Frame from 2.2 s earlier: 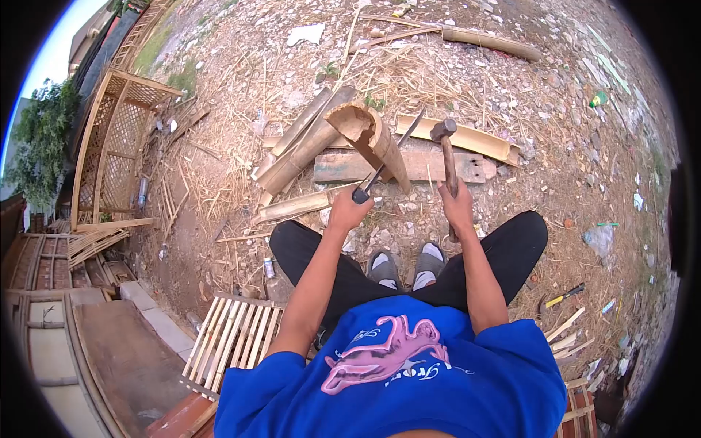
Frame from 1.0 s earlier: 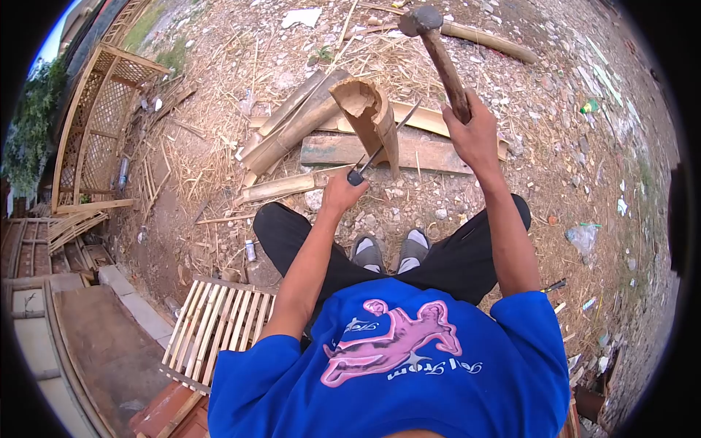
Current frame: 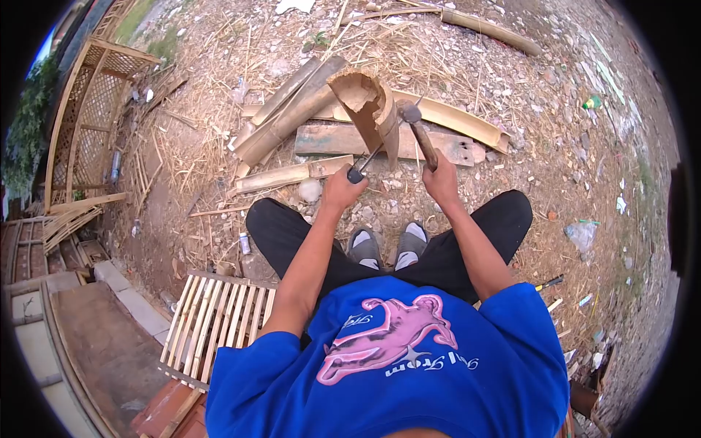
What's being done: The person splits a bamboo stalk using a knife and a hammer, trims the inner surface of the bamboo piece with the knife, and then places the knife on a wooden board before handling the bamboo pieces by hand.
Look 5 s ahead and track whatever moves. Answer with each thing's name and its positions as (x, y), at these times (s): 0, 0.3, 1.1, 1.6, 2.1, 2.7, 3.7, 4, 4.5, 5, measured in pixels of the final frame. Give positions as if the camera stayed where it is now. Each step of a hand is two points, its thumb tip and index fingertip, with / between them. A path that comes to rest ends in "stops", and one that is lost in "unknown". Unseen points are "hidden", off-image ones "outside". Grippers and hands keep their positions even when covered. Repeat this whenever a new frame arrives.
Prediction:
long knife with black handle: (379, 148) (363, 193) (341, 192) (369, 185) (301, 181) (195, 231) (211, 242) (212, 238) (216, 240) (224, 232)
hammer with wooden handle: (422, 135) (417, 163) (440, 178) (452, 190) stops
split bamboo strip: (355, 104) (354, 176) (372, 193) (378, 180) (381, 174) (381, 174) (381, 174) (381, 174) (381, 174) (383, 169)
split bamboo strip: (388, 123) (401, 229) (401, 229) (395, 244) (415, 224) (335, 121) (298, 87) stops
left hand: (366, 181)/(352, 172) (368, 199)/(357, 187) (348, 202)/(332, 192) (362, 210)/(347, 204) (302, 205)/(304, 211) (207, 250)/(214, 249) (221, 257)/(228, 256) (219, 255)/(226, 256) (225, 259)/(232, 263) (230, 253)/(237, 257)
right hand: (426, 164)/(430, 156) (429, 191)/(434, 183) (419, 191)/(436, 178) (399, 210)/(393, 199) (429, 198)/(424, 183) (343, 95)/(361, 77) (339, 151)/(338, 147) (389, 202)/(391, 204) (384, 178)/(386, 182) (383, 174)/(391, 180)

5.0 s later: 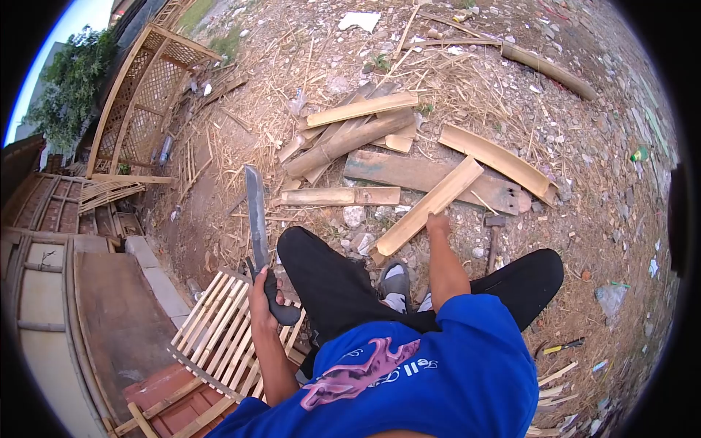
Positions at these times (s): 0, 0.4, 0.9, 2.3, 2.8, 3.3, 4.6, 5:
long knife with black handle: (260, 246) (260, 246) (277, 239) (281, 231) (279, 230) (409, 110) (520, 140) (529, 146)
split bamboo strip: (428, 207) (431, 166) (345, 122) stops
wide half-round bamboo section: (501, 160) (501, 160) (501, 160) (528, 98) (456, 159) (463, 150) (483, 199) (481, 197)
left hand: (262, 267)/(267, 272) (264, 265)/(270, 270) (279, 259)/(286, 264) (286, 252)/(291, 255) (291, 258)/(297, 259) (434, 150)/(430, 140) (493, 183)/(488, 150) (492, 188)/(497, 159)
right hand: (428, 211)/(434, 218) (435, 170)/(434, 180) (416, 147)/(419, 144) (544, 99)/(545, 93) (469, 164)/(469, 155) (465, 186)/(470, 162) (504, 214)/(512, 199) (505, 210)/(518, 195)

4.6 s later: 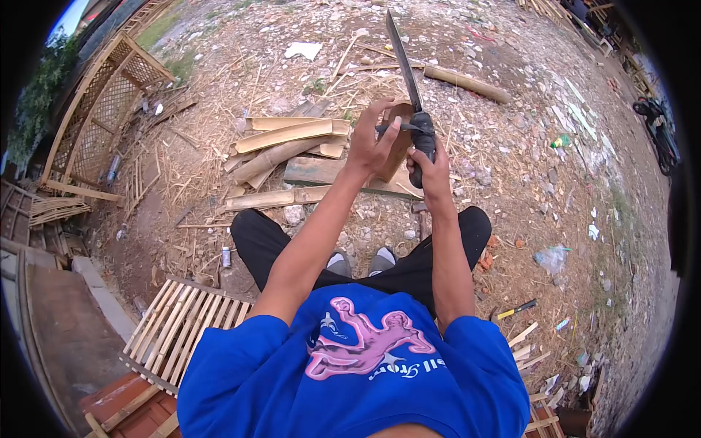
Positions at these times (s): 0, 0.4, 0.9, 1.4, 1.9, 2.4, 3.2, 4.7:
long knife with black handle: (414, 99) (421, 102) (414, 109) (411, 109) (407, 107) (403, 112) (406, 113) (404, 119)
left hand: (397, 121)/(391, 103) (400, 134)/(400, 114) (400, 132)/(399, 111) (397, 132)/(394, 110) (395, 130)/(391, 110) (394, 138)/(382, 106) (384, 153)/(384, 139) (383, 148)/(376, 133)
right hand: (411, 148)/(417, 140) (412, 145)/(421, 139) (407, 165)/(419, 152) (403, 161)/(414, 150) (400, 160)/(411, 149) (395, 165)/(408, 153) (396, 167)/(407, 159) (392, 166)/(404, 158)

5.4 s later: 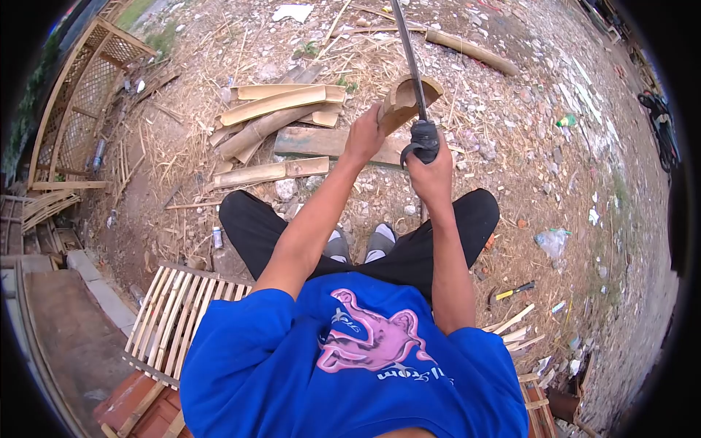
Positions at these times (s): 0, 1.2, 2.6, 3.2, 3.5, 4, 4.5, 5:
long knife with black handle: (417, 90) (417, 83) (398, 85) (410, 102) (413, 80) (396, 78) (401, 79) (502, 52)
wide half-round bamboo section: (405, 105) (407, 103) (394, 108) (398, 105) (392, 98) (386, 89) (392, 92) (444, 34)
left hand: (381, 120)/(379, 108) (389, 128)/(382, 105) (378, 128)/(377, 116) (383, 131)/(371, 97) (358, 147)/(344, 108) (372, 110)/(368, 97) (375, 112)/(371, 98) (393, 59)/(393, 34)
right hand: (408, 151)/(415, 137) (407, 145)/(416, 129) (395, 161)/(404, 145) (408, 162)/(414, 146) (405, 143)/(410, 130) (395, 137)/(401, 134) (394, 139)/(400, 127) (448, 114)/(460, 106)

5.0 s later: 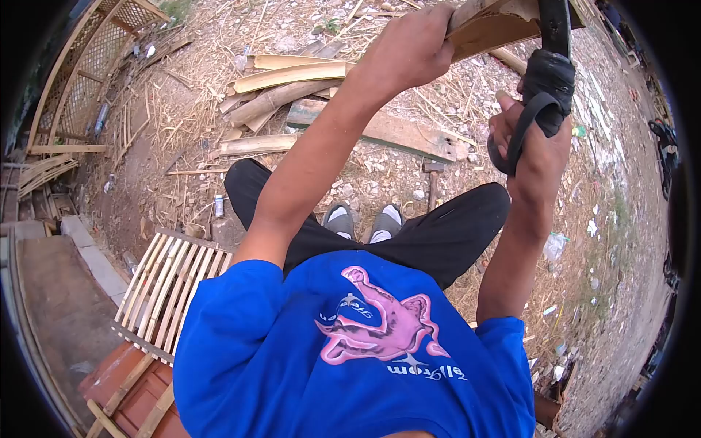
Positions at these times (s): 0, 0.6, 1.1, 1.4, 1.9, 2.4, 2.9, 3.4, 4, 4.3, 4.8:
long knife with black handle: (553, 55) (459, 67) (437, 74) (528, 50) (461, 75) (464, 65) (481, 63) (618, 56) (440, 51) (464, 43) (452, 70)
wide half-round bamboo section: (498, 27) (433, 80) (420, 98) (454, 35) (426, 81) (437, 86) (449, 85) (506, 36) (415, 69) (432, 64) (426, 80)
left hand: (441, 40)/(443, 17) (367, 144)/(362, 123) (351, 168)/(347, 152) (339, 169)/(337, 154) (328, 165)/(326, 150) (331, 174)/(329, 159) (285, 183)/(284, 171) (292, 178)/(292, 169) (276, 180)/(275, 171) (276, 180)/(275, 172) (282, 178)/(282, 171)
right hand: (499, 97)/(509, 93) (437, 120)/(447, 118) (425, 136)/(437, 135) (498, 103)/(504, 98) (437, 122)/(445, 122) (444, 112)/(454, 112) (459, 103)/(468, 102) (612, 92)/(585, 71) (430, 96)/(436, 97) (445, 91)/(452, 88) (437, 120)/(445, 119)

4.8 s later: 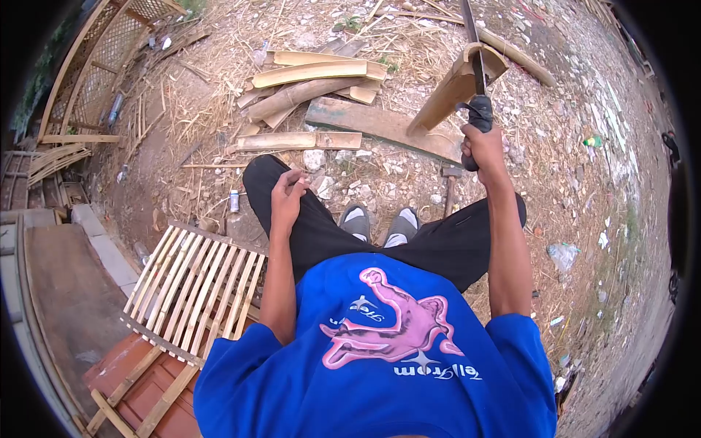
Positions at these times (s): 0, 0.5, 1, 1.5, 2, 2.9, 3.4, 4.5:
long knife with black handle: (479, 79) (486, 57) (593, 51) (466, 75) (537, 67) (472, 66) (440, 97) (488, 50)
wide half-round bamboo section: (452, 88) (457, 80) (518, 32) (450, 76) (502, 39) (458, 61) (435, 88) (476, 17)
right hand: (461, 128)/(469, 128) (468, 103)/(478, 104) (575, 85)/(571, 97) (444, 116)/(453, 117) (505, 108)/(514, 113) (454, 119)/(465, 116) (424, 143)/(433, 143) (448, 100)/(460, 101)

